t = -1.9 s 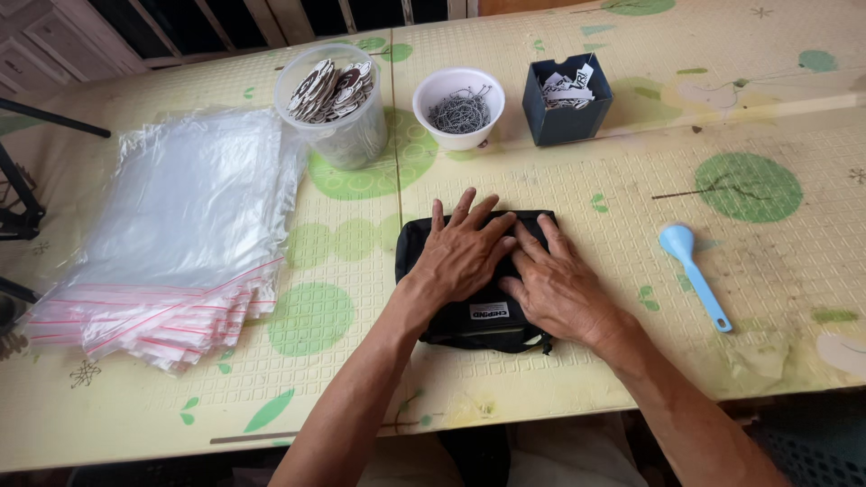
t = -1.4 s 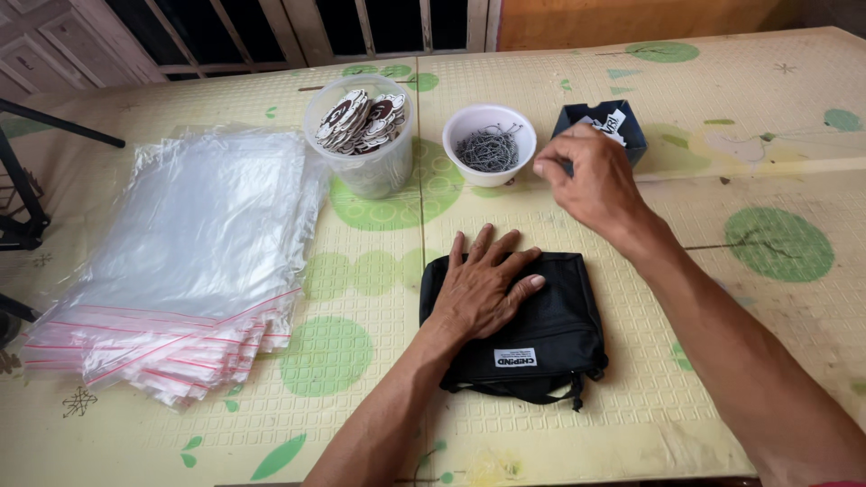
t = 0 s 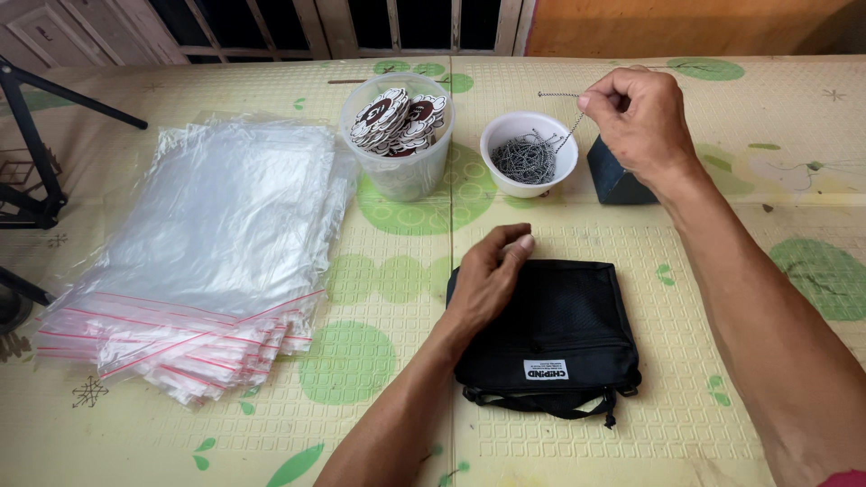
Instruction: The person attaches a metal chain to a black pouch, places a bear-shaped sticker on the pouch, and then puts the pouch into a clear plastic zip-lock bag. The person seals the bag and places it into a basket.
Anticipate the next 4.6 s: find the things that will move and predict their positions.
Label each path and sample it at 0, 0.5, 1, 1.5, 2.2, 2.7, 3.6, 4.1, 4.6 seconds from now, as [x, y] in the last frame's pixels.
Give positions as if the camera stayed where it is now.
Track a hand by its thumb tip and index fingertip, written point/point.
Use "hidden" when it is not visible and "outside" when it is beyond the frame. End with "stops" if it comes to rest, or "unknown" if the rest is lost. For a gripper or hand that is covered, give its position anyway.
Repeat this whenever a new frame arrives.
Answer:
small metal ball chain: [574, 106] [557, 277] [548, 276] [552, 275] [554, 279] [552, 273] [549, 281] [549, 279] [543, 275]
left hand: [528, 242]/[532, 228] [540, 257]/[540, 243] [549, 270]/[547, 268] [552, 274]/[546, 273] [555, 277]/[547, 276] [555, 270]/[546, 271] [553, 276]/[543, 278] [545, 271]/[539, 270] [548, 272]/[531, 251]
right hand: [584, 98]/[583, 107] [552, 254]/[553, 263] [549, 246]/[553, 257] [551, 247]/[553, 259] [553, 244]/[552, 259] [558, 243]/[547, 256] [549, 249]/[545, 261] [552, 250]/[550, 260] [553, 250]/[539, 253]

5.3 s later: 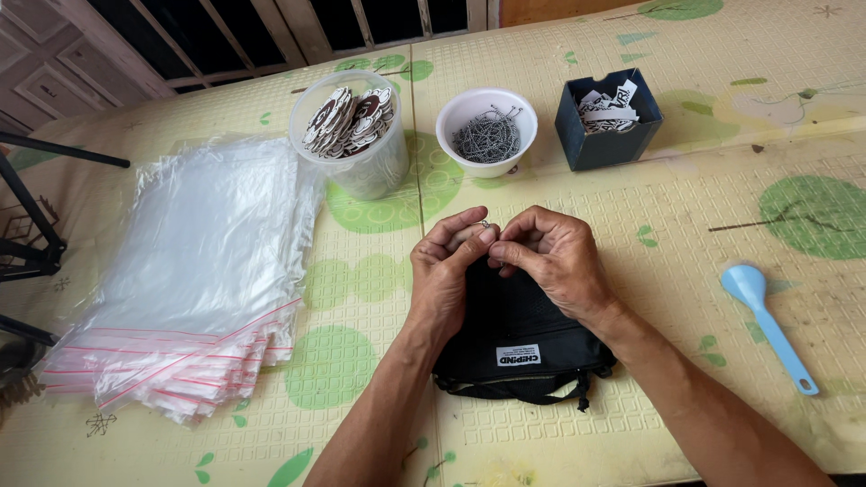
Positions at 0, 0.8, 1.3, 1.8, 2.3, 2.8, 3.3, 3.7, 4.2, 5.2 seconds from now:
small metal ball chain: [489, 231] [490, 246] [497, 247] [495, 240] [493, 244] [490, 242] [502, 247] [588, 301] [631, 372] [616, 381]
left hand: [492, 234]/[482, 211] [483, 232]/[473, 213] [486, 231]/[479, 222] [477, 228]/[468, 216] [490, 241]/[474, 222] [488, 239]/[473, 222] [499, 244]/[485, 223] [518, 277]/[521, 262] [553, 357]/[548, 352] [571, 363]/[577, 354]
right hand: [489, 246]/[501, 240] [492, 257]/[499, 249] [481, 251]/[492, 236] [502, 233]/[499, 239] [498, 237]/[493, 244] [492, 242]/[487, 239] [508, 242]/[502, 248] [593, 298]/[590, 299] [636, 372]/[630, 376] [623, 379]/[621, 380]

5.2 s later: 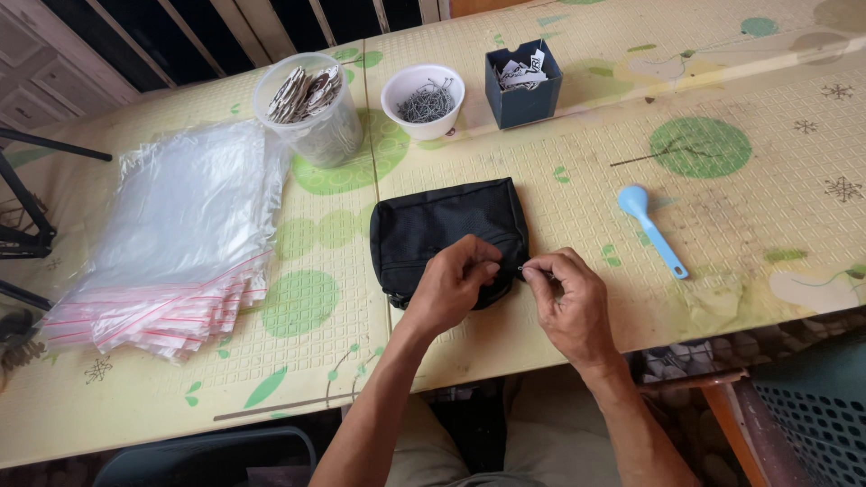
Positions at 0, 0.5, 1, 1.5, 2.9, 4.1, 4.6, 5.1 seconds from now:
small metal ball chain: [522, 268] [505, 273] [492, 268] [494, 270] [495, 275] [509, 281] [508, 279] [514, 284]
left hand: [493, 266]/[498, 258] [494, 269]/[497, 252] [489, 272]/[478, 255] [491, 280]/[488, 259] stops
right hand: [527, 266]/[527, 267] [510, 268]/[509, 275] [498, 267]/[499, 274] [501, 270]/[504, 276] [499, 273]/[498, 279] [523, 270]/[503, 268] [522, 268]/[502, 266] [500, 281]/[497, 273]

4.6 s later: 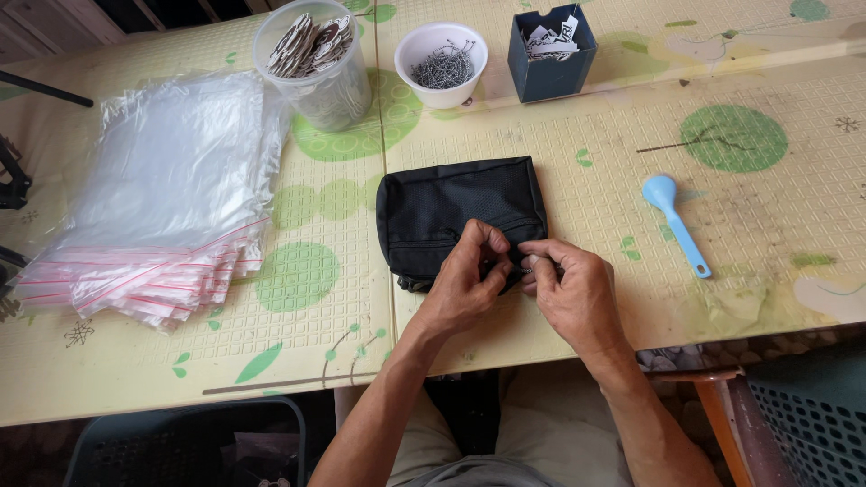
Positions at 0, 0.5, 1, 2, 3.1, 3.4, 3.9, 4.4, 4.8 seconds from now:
right hand: [540, 255]/[519, 252] [515, 267]/[513, 259] [518, 263]/[514, 263] [534, 274]/[530, 262] [530, 247]/[519, 268] [511, 251]/[515, 265] [512, 269]/[513, 265] [516, 262]/[510, 266] [519, 262]/[513, 267]

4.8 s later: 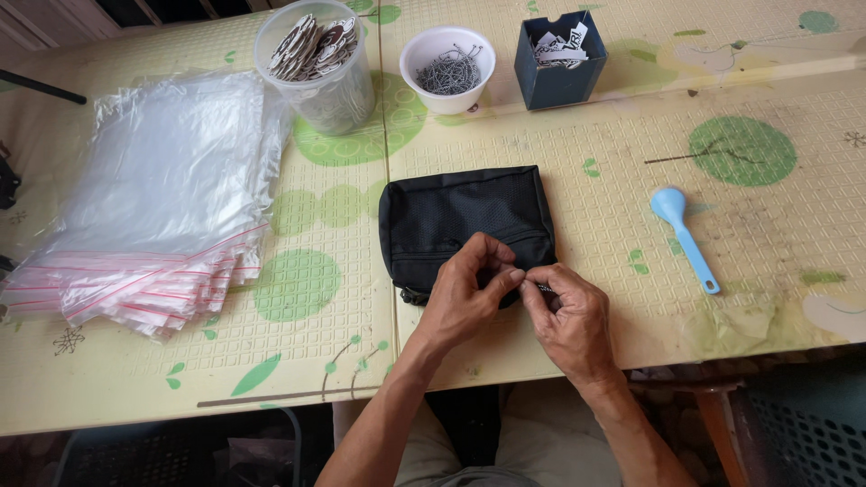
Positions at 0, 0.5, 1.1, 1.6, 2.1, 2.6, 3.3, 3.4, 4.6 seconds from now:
left hand: [518, 275]/[512, 265] [516, 268]/[513, 267] [517, 278]/[510, 267] [516, 277]/[507, 265] [516, 276]/[509, 264] [513, 272]/[506, 264] [517, 276]/[510, 263] [515, 273]/[512, 262] [495, 254]/[502, 249]
right hand: [528, 277]/[521, 282] [527, 280]/[523, 284] [540, 282]/[527, 279] [549, 275]/[526, 270] [520, 280]/[517, 282] [524, 281]/[520, 280] stops

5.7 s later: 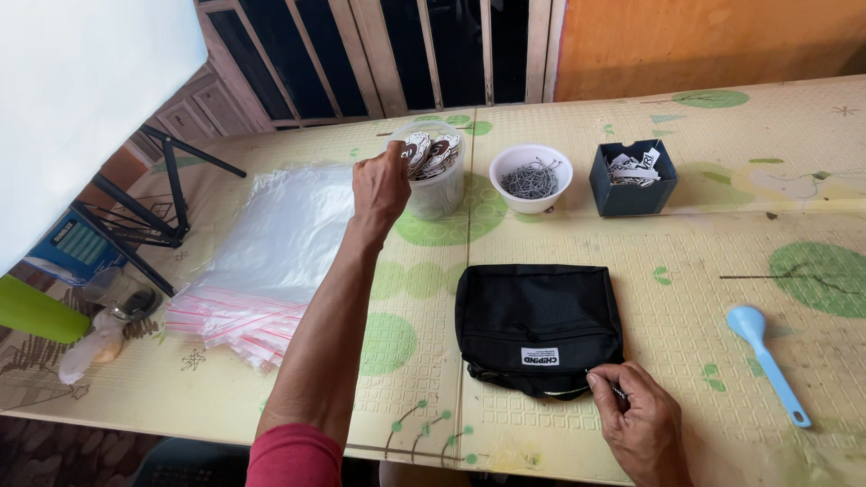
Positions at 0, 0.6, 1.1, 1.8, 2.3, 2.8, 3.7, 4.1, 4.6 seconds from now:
bear-shaped sticker tag: hidden [405, 147] [396, 139] [408, 152] [564, 337] [573, 366] [582, 376] stops
left hand: [401, 160]/[401, 155] [393, 158]/[392, 153] [379, 149]/[381, 150] [391, 163]/[392, 163] [549, 353]/[532, 352] [566, 376]/[556, 383] [564, 390]/[564, 385] [575, 371]/[574, 384] [580, 367]/[584, 334]

